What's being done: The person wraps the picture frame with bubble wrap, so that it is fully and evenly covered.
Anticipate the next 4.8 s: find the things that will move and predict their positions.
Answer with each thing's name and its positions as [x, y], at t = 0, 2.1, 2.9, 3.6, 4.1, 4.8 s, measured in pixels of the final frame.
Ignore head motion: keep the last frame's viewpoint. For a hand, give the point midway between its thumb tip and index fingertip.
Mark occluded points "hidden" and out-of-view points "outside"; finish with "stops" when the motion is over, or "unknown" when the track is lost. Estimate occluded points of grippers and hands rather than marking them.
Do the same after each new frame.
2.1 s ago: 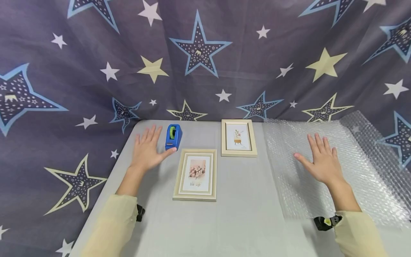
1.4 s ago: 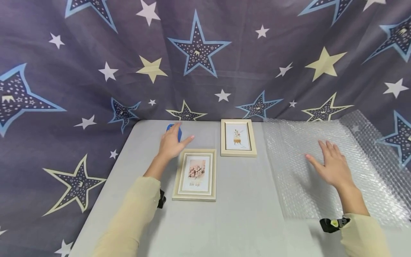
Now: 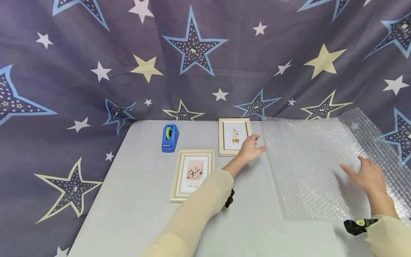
clear bubble wrap sheet: [323, 165] [314, 153] [306, 157] stops
left hand: [258, 140] [262, 172] [259, 172] [250, 161] [218, 152] [178, 155]
right hand: [347, 158] [367, 149] [342, 149] [346, 145] [319, 145] [270, 149]

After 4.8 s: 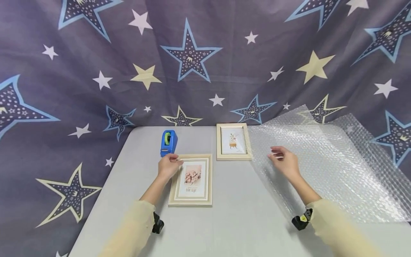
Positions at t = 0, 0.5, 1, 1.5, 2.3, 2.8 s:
cream picture frame with pink flower print: [191, 179] [191, 179] [191, 179] [192, 180] [194, 172] [203, 163]
left hand: [177, 159] [169, 166] [171, 170] [172, 171] [173, 161] [181, 154]
right hand: [266, 151] [234, 158] [215, 169] [209, 175] [210, 170] [219, 161]

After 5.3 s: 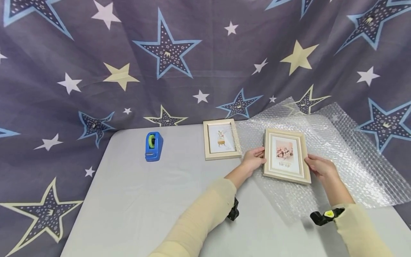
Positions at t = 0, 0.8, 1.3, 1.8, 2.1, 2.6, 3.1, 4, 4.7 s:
left hand: [261, 154] [255, 154] [255, 152] [256, 152] [256, 153] [254, 162] [257, 186] [263, 165] [260, 160]
right hand: [301, 156] [296, 156] [295, 156] [296, 156] [296, 156] [299, 160] [296, 174] [296, 172] [295, 163]

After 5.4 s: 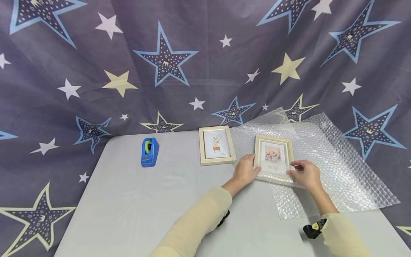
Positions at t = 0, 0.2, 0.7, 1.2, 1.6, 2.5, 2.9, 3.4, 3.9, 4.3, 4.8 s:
left hand: [253, 160] [254, 161] [254, 161] [254, 161] [254, 162] [254, 163] [255, 163] [255, 162] [255, 162] [255, 161] [245, 150]
right hand: [286, 167] [286, 166] [285, 167] [286, 166] [286, 163] [282, 121] [276, 120] [273, 126] [273, 158] [269, 165] [268, 165]

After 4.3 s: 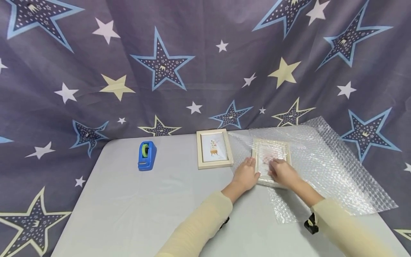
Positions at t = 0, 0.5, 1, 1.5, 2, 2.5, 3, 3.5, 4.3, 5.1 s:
left hand: [252, 165] [243, 153] [219, 144] [227, 140] [238, 136] [240, 135] [265, 143] [269, 152] [268, 151] [254, 168]

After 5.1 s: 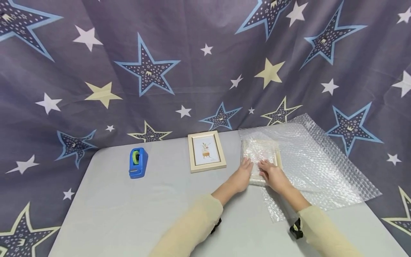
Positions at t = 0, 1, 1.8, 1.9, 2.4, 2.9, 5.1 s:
right hand: [255, 167] [256, 166] [253, 148] [253, 149] stops

